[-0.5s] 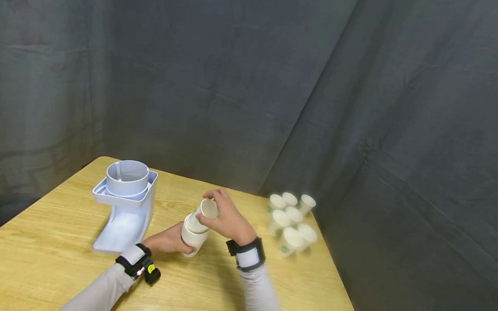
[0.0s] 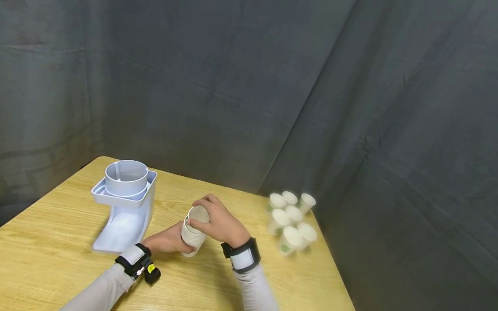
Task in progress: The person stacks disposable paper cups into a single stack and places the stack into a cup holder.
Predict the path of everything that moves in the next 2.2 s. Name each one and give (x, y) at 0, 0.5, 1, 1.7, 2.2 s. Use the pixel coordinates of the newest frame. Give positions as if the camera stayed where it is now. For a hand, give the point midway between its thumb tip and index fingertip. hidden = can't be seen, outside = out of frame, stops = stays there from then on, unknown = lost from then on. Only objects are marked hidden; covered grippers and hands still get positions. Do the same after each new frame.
right hand: (190, 217) (189, 220) (187, 224) (209, 209) (256, 202)

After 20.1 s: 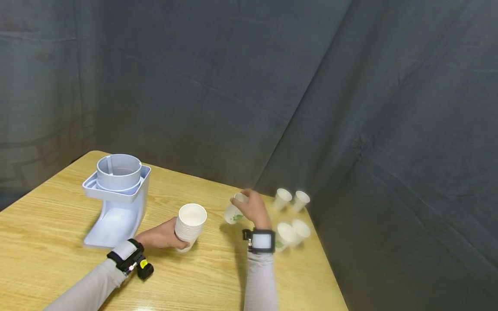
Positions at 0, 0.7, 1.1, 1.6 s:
white paper cup: hidden (222, 195) (209, 196) (199, 207)

